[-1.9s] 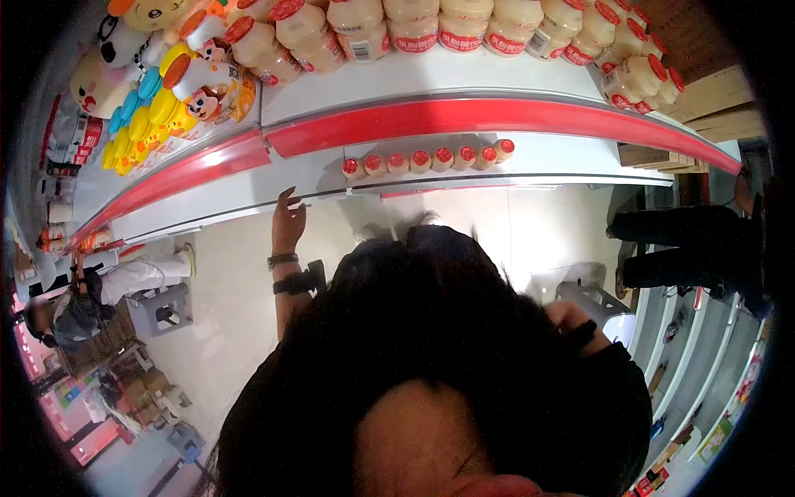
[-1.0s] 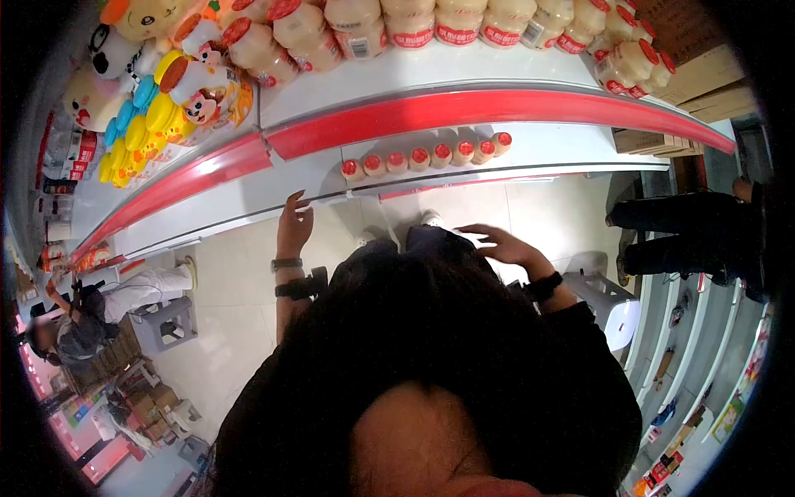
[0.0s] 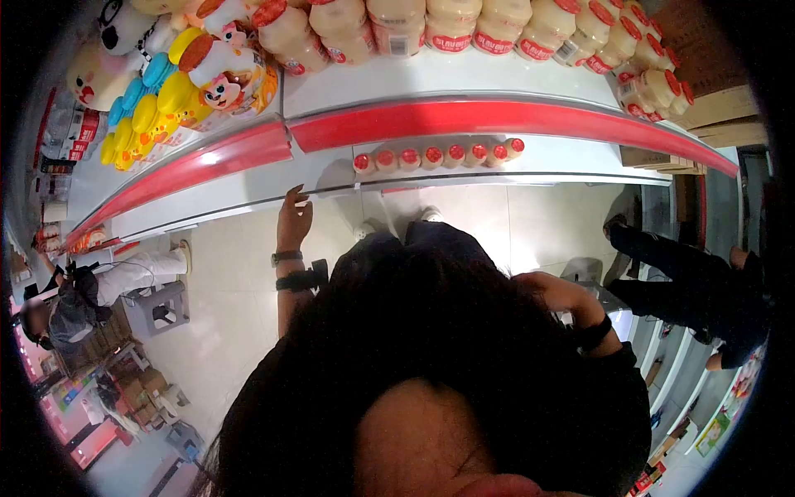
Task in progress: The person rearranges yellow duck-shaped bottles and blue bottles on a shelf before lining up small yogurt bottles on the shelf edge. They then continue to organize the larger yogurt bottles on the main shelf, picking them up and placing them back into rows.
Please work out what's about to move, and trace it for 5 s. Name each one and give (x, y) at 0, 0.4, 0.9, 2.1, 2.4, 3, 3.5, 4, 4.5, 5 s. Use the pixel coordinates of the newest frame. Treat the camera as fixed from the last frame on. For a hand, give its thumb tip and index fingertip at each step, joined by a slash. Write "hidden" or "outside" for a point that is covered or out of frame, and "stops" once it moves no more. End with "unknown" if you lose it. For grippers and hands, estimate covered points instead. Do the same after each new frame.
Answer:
left hand: (309, 203)/(300, 183) (307, 203)/(300, 186) (308, 205)/(301, 188) (317, 202)/(312, 187) (318, 201)/(315, 185) (318, 185)/(312, 166) (321, 198)/(313, 177) (321, 199)/(311, 178) (317, 196)/(307, 175) (319, 192)/(309, 170)
right hand: (512, 303)/(501, 292) (509, 307)/(498, 292) (514, 308)/(501, 292) (518, 309)/(511, 304) (525, 216)/(527, 217) (564, 182)/(574, 192) (563, 214)/(571, 219) (580, 209)/(586, 211) (657, 181)/(649, 195) (650, 119)/(689, 107)

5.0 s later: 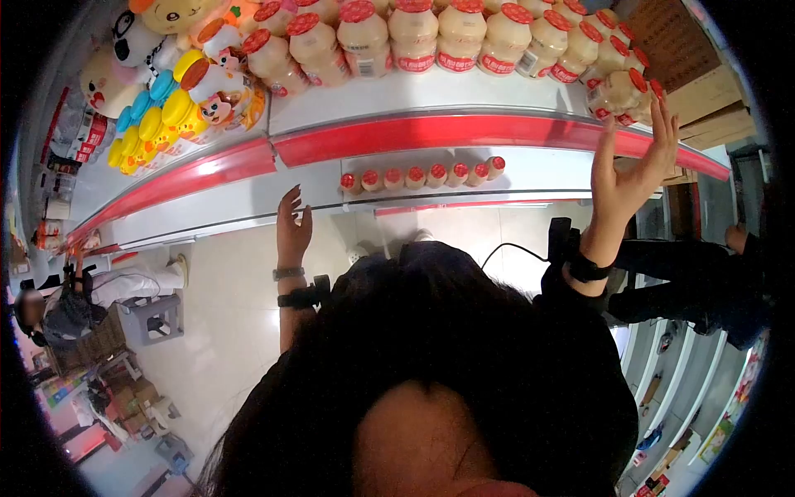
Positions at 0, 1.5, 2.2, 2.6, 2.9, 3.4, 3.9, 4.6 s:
red-capped yogurt bottle: (617, 92) (599, 94) (597, 97) (594, 97) (473, 128) (301, 85) (274, 92) (268, 98)
left hand: (307, 208)/(298, 187) (335, 202)/(326, 176) (344, 198)/(335, 170) (350, 195)/(339, 168) (335, 198)/(321, 171) (293, 223)/(281, 199) (280, 232)/(271, 209) (315, 212)/(313, 185)
right hand: (612, 118)/(651, 99) (590, 102)/(623, 82) (587, 106)/(621, 81) (578, 109)/(621, 83) (460, 161)/(491, 113) (291, 115)/(274, 72) (266, 116)/(247, 73) (490, 174)/(493, 186)

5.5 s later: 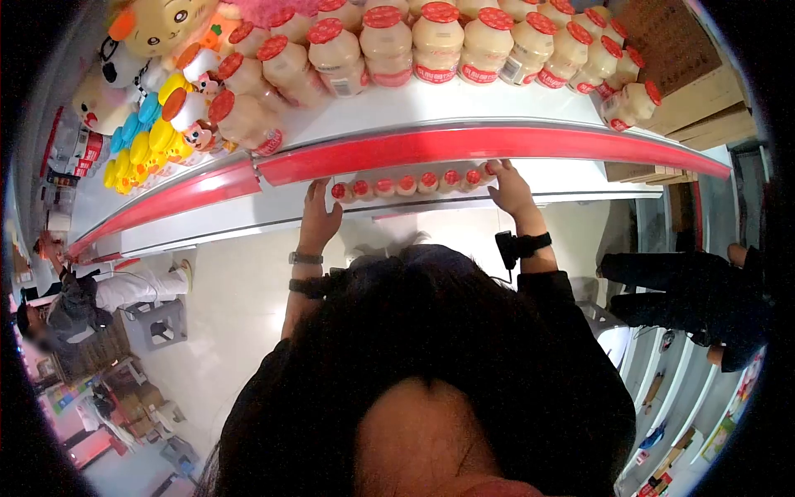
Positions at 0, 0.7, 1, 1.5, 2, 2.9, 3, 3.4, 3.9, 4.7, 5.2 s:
left hand: (335, 204)/(328, 174) (340, 210)/(328, 177) (337, 214)/(320, 178) (333, 223)/(313, 187) unknown
right hand: (492, 189)/(490, 160) (489, 191)/(484, 171) (491, 187)/(487, 157) (501, 202)/(512, 161) (500, 201)/(509, 163) (516, 228)/(518, 208) (512, 216)/(517, 193) (500, 198)/(507, 167) (491, 194)/(498, 161) (499, 197)/(510, 163) (479, 212)/(495, 224)

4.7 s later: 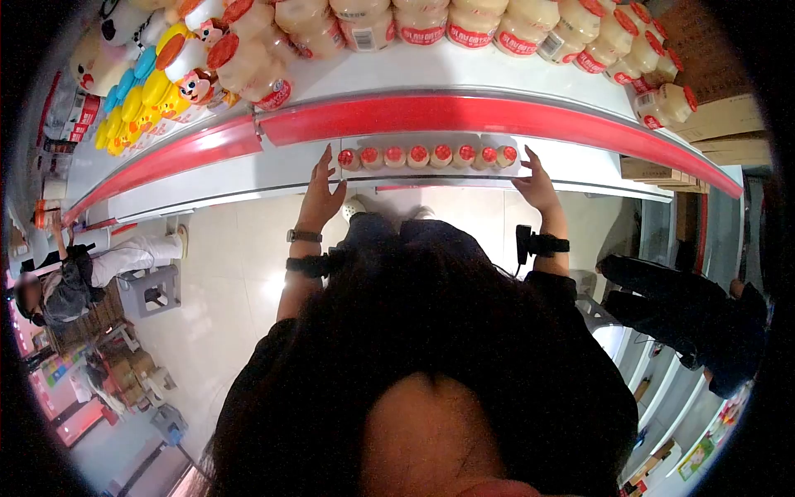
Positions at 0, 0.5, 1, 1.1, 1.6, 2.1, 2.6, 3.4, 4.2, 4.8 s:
red-capped yogurt bottle: (506, 157) (506, 157) (506, 157) (506, 157) (504, 158) (523, 207) (347, 75) (329, 51) (314, 51) (300, 55)
red-capped yogurt bottle: (349, 160) (349, 160) (349, 160) (349, 160) (350, 160) (347, 163) (339, 159) (283, 184) (267, 193) (283, 196)
left hand: (344, 183)/(328, 146) (325, 179)/(317, 153) (353, 173)/(350, 139) (352, 173)/(351, 140) (354, 172)/(350, 139) (354, 176)/(351, 149) (353, 170)/(348, 153) (301, 199)/(295, 180) (289, 205)/(280, 186) (302, 212)/(292, 190)
right hand: (513, 180)/(527, 146) (493, 193)/(509, 207) (512, 179)/(528, 147) (510, 176)/(518, 138) (503, 166)/(504, 146) (523, 229)/(527, 190) (357, 120)/(371, 45) (322, 76)/(350, 23) (337, 91)/(345, 43) (334, 102)/(351, 83)

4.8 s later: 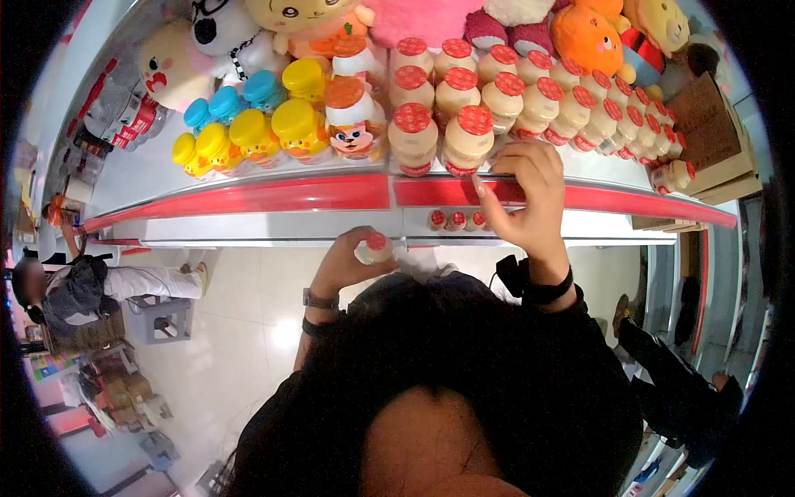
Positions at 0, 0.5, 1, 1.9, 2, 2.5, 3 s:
red-capped yogurt bottle: (374, 248) (429, 255) (491, 261) (524, 152) (520, 153) (504, 144) (506, 144)
left hand: (393, 265)/(383, 244) (440, 277)/(442, 251) (487, 292)/(494, 253) (447, 285)/(458, 243) (444, 286)/(455, 243) (435, 290)/(447, 250) (442, 297)/(457, 255)
right hand: (480, 182)/(502, 173) (485, 259)/(508, 249) (496, 273)/(508, 256) (525, 152)/(553, 149) (517, 152)/(547, 147) (501, 145)/(533, 144) (526, 170)/(547, 166)

